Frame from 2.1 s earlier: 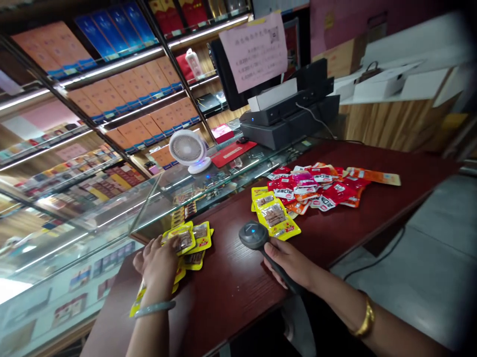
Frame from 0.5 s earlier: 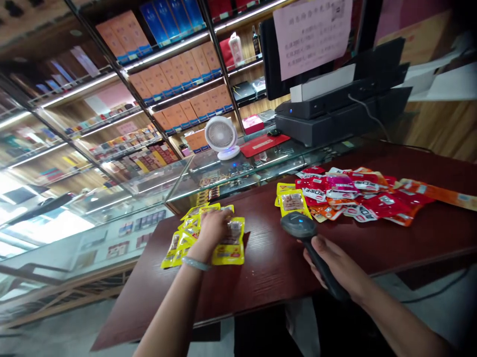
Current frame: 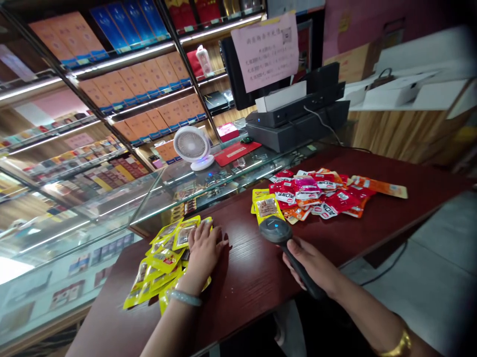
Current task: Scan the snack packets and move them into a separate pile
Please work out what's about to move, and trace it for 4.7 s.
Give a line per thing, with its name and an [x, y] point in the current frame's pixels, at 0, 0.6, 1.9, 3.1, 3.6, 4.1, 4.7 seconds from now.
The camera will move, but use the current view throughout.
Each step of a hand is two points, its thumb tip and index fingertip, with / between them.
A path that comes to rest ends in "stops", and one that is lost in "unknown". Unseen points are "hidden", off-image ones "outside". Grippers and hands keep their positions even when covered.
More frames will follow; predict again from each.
handheld barcode scanner: [285, 246] [298, 234] [255, 256] [265, 250] [258, 256] [284, 243] [328, 229]
yellow snack packet: [268, 210] [267, 207] [197, 269] [205, 273] stops
yellow snack packet: [259, 196] [259, 196] [259, 196] [242, 218] [181, 269] [191, 257] [183, 268]
left hand: [223, 240]/[221, 229] [267, 214]/[252, 215] [192, 257]/[183, 255] [229, 227]/[231, 226] [163, 264]/[163, 263] [187, 243]/[185, 237] [286, 193]/[275, 194]
right hand: [286, 240]/[284, 252] [301, 227]/[295, 237] [257, 248]/[258, 263] [268, 242]/[269, 258] [260, 248]/[263, 263] [285, 242]/[287, 252] [324, 227]/[321, 235]

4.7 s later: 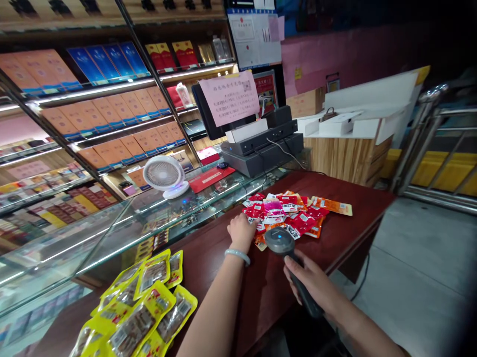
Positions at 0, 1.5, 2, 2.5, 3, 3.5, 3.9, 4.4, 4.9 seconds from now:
handheld barcode scanner: [288, 257] [261, 257] [274, 249] [267, 243] [246, 256] [254, 258] [270, 253] [265, 255] [260, 256]
red snack packet: [251, 219] [180, 254] [183, 247] stops
red snack packet: hidden hidden hidden [243, 232] [229, 226] [202, 234] [202, 241] stops
red snack packet: hidden hidden hidden hidden hidden hidden hidden [245, 220] [237, 229]
left hand: [257, 219]/[247, 220] [217, 235]/[214, 232] [256, 226]/[248, 232] [239, 234]/[233, 238] [223, 234]/[222, 236] [205, 233]/[198, 233] [249, 235]/[245, 233] [247, 221]/[236, 223] [234, 240]/[225, 232]
right hand: [283, 255]/[285, 263] [260, 252]/[258, 258] [273, 243]/[273, 254] [266, 236]/[268, 248] [245, 249]/[246, 260] [253, 251]/[253, 261] [270, 249]/[269, 257] [267, 252]/[264, 259] [262, 256]/[261, 268]

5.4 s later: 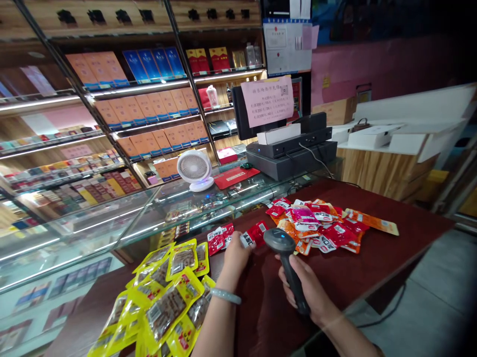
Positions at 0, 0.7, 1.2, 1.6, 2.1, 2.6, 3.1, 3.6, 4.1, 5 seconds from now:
handheld barcode scanner: [285, 258] [289, 257] [307, 258] [306, 257] [304, 259] [299, 264] [301, 264] [303, 264] [302, 261] [299, 265]
red snack packet: [253, 235] [228, 231] [219, 243] [219, 243] [219, 243] [219, 243] hidden hidden hidden hidden
orange snack packet: hidden hidden [282, 228] [282, 228] [281, 227] [268, 233] [247, 238] [228, 242] stops
orange snack packet: hidden hidden hidden hidden hidden hidden [286, 254] [286, 254] [286, 250] [251, 225]
left hand: [253, 245]/[244, 236] [234, 234]/[221, 223] [281, 231]/[274, 230] [271, 227]/[272, 226] [275, 223]/[273, 226] [262, 229]/[264, 236] [221, 223]/[219, 223] [276, 241]/[268, 236] [274, 238]/[269, 233] [238, 222]/[239, 225]
right hand: [289, 255]/[280, 260] [295, 255]/[284, 259] [313, 253]/[301, 259] [313, 253]/[300, 258] [309, 254]/[300, 265] [304, 262]/[292, 267] [308, 262]/[296, 266] [309, 261]/[295, 261] [309, 260]/[295, 260] [305, 261]/[290, 261]

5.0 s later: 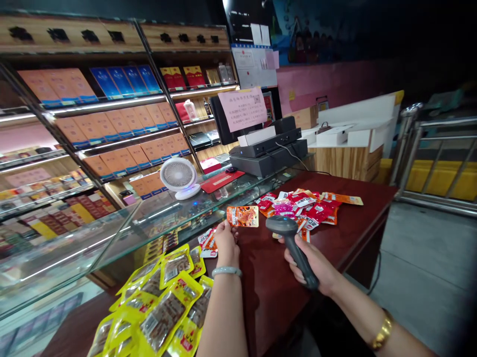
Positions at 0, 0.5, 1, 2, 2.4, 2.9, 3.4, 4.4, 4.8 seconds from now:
handheld barcode scanner: [289, 241] [288, 245] [288, 254] [304, 237] [321, 241] [312, 248] [297, 255] [316, 231] [320, 223]
orange snack packet: [242, 216] [237, 226] [250, 226] [218, 264] [218, 264] [218, 264] [218, 264] hidden hidden
orange snack packet: [304, 234] [304, 234] [304, 234] [288, 231] [296, 234] [286, 236] [268, 235] [238, 246] [238, 246]
left hand: [230, 217]/[231, 221] [258, 232]/[252, 225] [264, 226]/[264, 227] [277, 226]/[272, 226] [286, 238]/[277, 231] [266, 224]/[266, 228] [251, 221]/[253, 223] [279, 214]/[271, 215] [281, 212]/[273, 207]
right hand: [293, 235]/[281, 240] [293, 240]/[281, 244] [297, 252]/[287, 261] [310, 236]/[298, 240] [326, 239]/[323, 252] [317, 246]/[312, 258] [301, 252]/[294, 260] [318, 227]/[314, 238] [323, 217]/[318, 230]

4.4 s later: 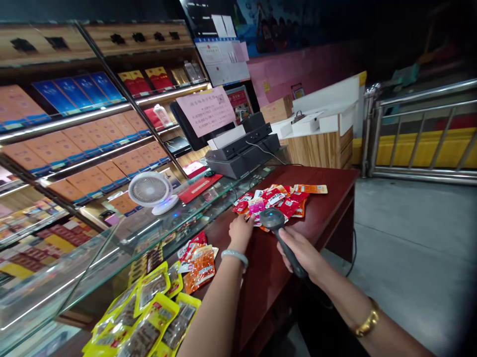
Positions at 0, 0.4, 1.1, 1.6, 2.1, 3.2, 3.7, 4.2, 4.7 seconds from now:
handheld barcode scanner: [278, 233] [281, 224] [259, 229] [267, 233] [279, 223] [267, 232] [274, 235] [273, 241] [255, 251]
magenta snack packet: [257, 207] [256, 205] [232, 233] [218, 249] [202, 267] stops
red snack packet: hidden hidden hidden [251, 210] [251, 215] [239, 233] [195, 246] [191, 259] [191, 259]
orange snack packet: hidden hidden hidden hidden [265, 235] [265, 235] [265, 235] [263, 238] [242, 239]
left hand: [253, 217]/[247, 218] [255, 214]/[248, 210] [228, 243]/[221, 237] [223, 242]/[215, 235] [254, 223]/[245, 221] [243, 234]/[230, 234] [205, 248]/[193, 247] [248, 232]/[248, 236] [233, 237]/[232, 242]
right hand: [278, 229]/[278, 239] [282, 219]/[281, 230] [260, 224]/[261, 235] [268, 230]/[269, 240] [279, 220]/[281, 230] [267, 227]/[272, 239] [274, 231]/[278, 242] [272, 236]/[278, 249] [256, 246]/[261, 259]

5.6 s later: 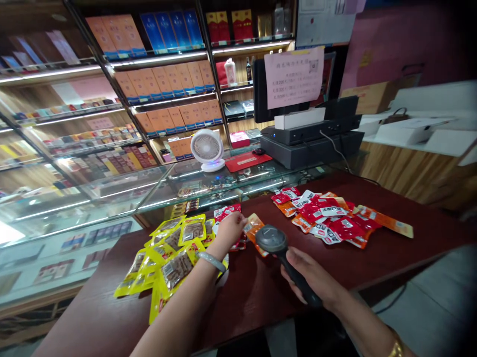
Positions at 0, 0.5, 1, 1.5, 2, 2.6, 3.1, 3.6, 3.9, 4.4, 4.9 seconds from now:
handheld barcode scanner: [281, 254] [302, 245] [309, 242] [304, 243] [293, 247] [295, 245] [296, 245] [301, 245] [294, 251] [281, 255] [281, 249]
orange snack packet: [256, 233] [257, 247] stops
red snack packet: [284, 197] [284, 197] [284, 195] [280, 210] [252, 226] hidden hidden hidden hidden hidden hidden
orange snack packet: [288, 208] [288, 208] [288, 208] [288, 208] [288, 208] [288, 208] [285, 212] [277, 219] [278, 220] [252, 233] [250, 230]
left hand: [244, 220]/[242, 223] [259, 207]/[254, 208] [278, 200]/[271, 199] [267, 211]/[265, 210] [245, 215]/[242, 217] [280, 206]/[274, 203] [286, 215]/[275, 203] [272, 210]/[268, 213] [269, 214]/[263, 217] [251, 219]/[242, 221] [249, 207]/[246, 205]
right hand: [285, 251]/[285, 264] [309, 241]/[302, 251] [318, 239]/[305, 247] [310, 240]/[300, 248] [299, 244]/[292, 254] [303, 243]/[289, 249] [303, 241]/[290, 247] [309, 243]/[293, 247] [302, 249]/[293, 257] [287, 252]/[282, 261] [288, 245]/[280, 257]

